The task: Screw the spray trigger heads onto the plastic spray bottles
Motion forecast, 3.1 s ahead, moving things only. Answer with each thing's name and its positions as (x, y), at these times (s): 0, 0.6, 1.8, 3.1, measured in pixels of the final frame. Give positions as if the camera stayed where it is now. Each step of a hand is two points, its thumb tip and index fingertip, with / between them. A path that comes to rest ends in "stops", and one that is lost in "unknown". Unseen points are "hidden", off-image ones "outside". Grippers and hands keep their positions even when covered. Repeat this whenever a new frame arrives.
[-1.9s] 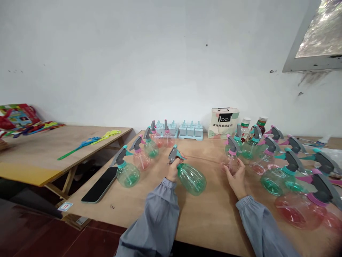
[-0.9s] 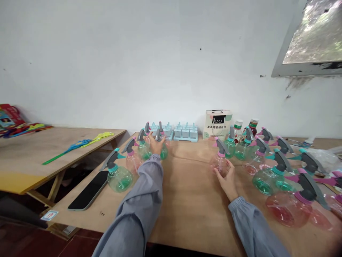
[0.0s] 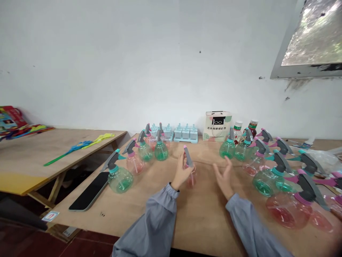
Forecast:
pink spray bottle: (190, 173) (185, 187) (186, 189) (151, 166)
green spray bottle: (228, 146) (225, 149) (218, 164) (211, 167)
left hand: (194, 163)/(188, 150) (185, 166)/(190, 160) (185, 161)/(186, 162) (154, 151)/(133, 148)
right hand: (214, 166)/(225, 157) (218, 153)/(233, 149) (212, 170)/(225, 161) (206, 174)/(220, 162)

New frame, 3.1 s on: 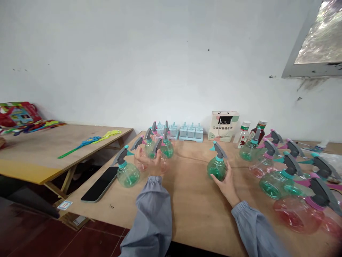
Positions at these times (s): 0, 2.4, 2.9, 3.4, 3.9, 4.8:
green spray bottle: (217, 166) (195, 188) (195, 188) (157, 182) (153, 175) (153, 175)
pink spray bottle: (299, 211) (219, 167) (219, 166) (219, 166) (217, 170) (198, 183)
left hand: (161, 148)/(142, 145) (193, 165)/(197, 163) (194, 165)/(197, 163) (164, 165)/(162, 162) (163, 173)/(153, 167) (195, 160)/(194, 152)
right hand: (212, 173)/(226, 161) (217, 173)/(226, 163) (217, 173)/(226, 163) (217, 174)/(226, 163) (213, 177)/(223, 165) (271, 174)/(292, 175)

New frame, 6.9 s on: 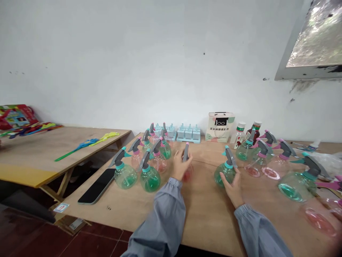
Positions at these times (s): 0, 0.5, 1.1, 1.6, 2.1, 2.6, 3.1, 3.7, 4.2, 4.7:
pink spray bottle: (186, 168) (184, 146) (182, 140) stops
green spray bottle: (224, 173) (224, 173) (222, 172) (208, 178) (196, 180) (195, 184) (195, 190) (196, 187) (188, 176) (181, 154)
pink spray bottle: (256, 163) (256, 163) (256, 163) (256, 163) (258, 163) (233, 164) (225, 167) stops
left hand: (191, 155)/(190, 152) (188, 147)/(177, 138) (184, 144)/(176, 138) (218, 172)/(204, 151) (197, 162)/(195, 153) (193, 159)/(194, 159) (196, 161)/(197, 163) (195, 159)/(197, 157) (195, 159)/(193, 156) (186, 146)/(181, 144)
right hand: (222, 173)/(232, 166) (221, 173)/(232, 166) (216, 176)/(228, 166) (201, 188)/(209, 168) (249, 162)/(273, 161) (225, 168)/(239, 161) (219, 171)/(231, 162) stops

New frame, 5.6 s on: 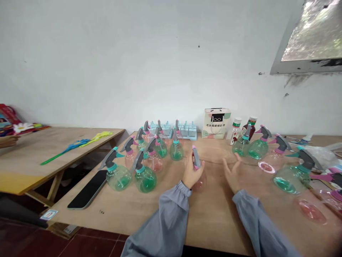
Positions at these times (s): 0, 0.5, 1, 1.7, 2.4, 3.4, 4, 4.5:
pink spray bottle: (197, 176) (195, 174) (198, 180) (198, 182) (199, 181) (199, 178) (172, 163) (175, 162)
green spray bottle: (241, 146) (238, 145) (227, 153) (224, 169) (222, 168) (222, 169) (222, 168) (214, 168)
left hand: (204, 162)/(197, 150) (201, 160)/(196, 149) (193, 155)/(194, 151) (196, 158)/(195, 156) (192, 154)/(197, 156) (196, 158)/(196, 158) (179, 151)/(173, 146) (190, 165)/(177, 157)
right hand: (224, 160)/(235, 153) (233, 142)/(244, 139) (223, 152)/(232, 147) (221, 170)/(228, 161) (217, 170)/(227, 160) (217, 169)/(226, 161) (218, 169)/(226, 160) (209, 176)/(217, 161)

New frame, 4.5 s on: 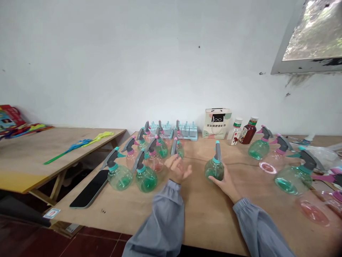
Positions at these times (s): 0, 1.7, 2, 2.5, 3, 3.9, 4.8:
green spray bottle: (214, 168) (200, 185) (201, 184) (200, 185) (200, 181) (173, 180) (172, 178)
pink spray bottle: (319, 204) (244, 182) (220, 160) (219, 160) (219, 160) (219, 161) (205, 178)
left hand: (190, 164)/(178, 156) (197, 157)/(198, 161) (200, 161)/(201, 161) (193, 158)/(197, 166) (193, 158)/(194, 158) (177, 171)/(155, 160) (200, 158)/(200, 153)
right hand: (209, 176)/(218, 161) (234, 186)/(246, 173) (212, 164)/(224, 154) (211, 167)/(224, 154) (211, 168)/(225, 154) (214, 167)/(225, 155) (280, 168)/(313, 166)

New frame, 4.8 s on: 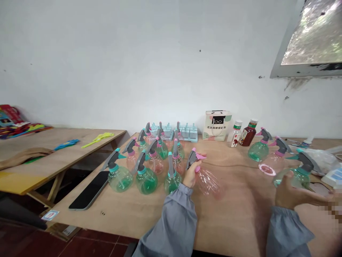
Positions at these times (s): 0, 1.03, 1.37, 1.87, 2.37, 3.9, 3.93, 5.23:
pink spray bottle: (206, 180) (211, 192) (209, 188) (209, 186) (208, 184) (193, 142) stops
green spray bottle: (292, 179) (221, 161) (220, 161) (220, 161) (228, 163) (229, 164) (229, 164) hidden
left hand: (201, 161)/(201, 155) (204, 160)/(203, 164) (201, 159)/(201, 161) (199, 159)/(198, 163) (201, 160)/(203, 163) (203, 162)/(196, 156) (203, 162)/(196, 156) unknown
right hand: (281, 171)/(313, 169) (214, 162)/(226, 156) (213, 162)/(225, 156) (213, 162)/(226, 156) (221, 161)/(237, 157) unknown

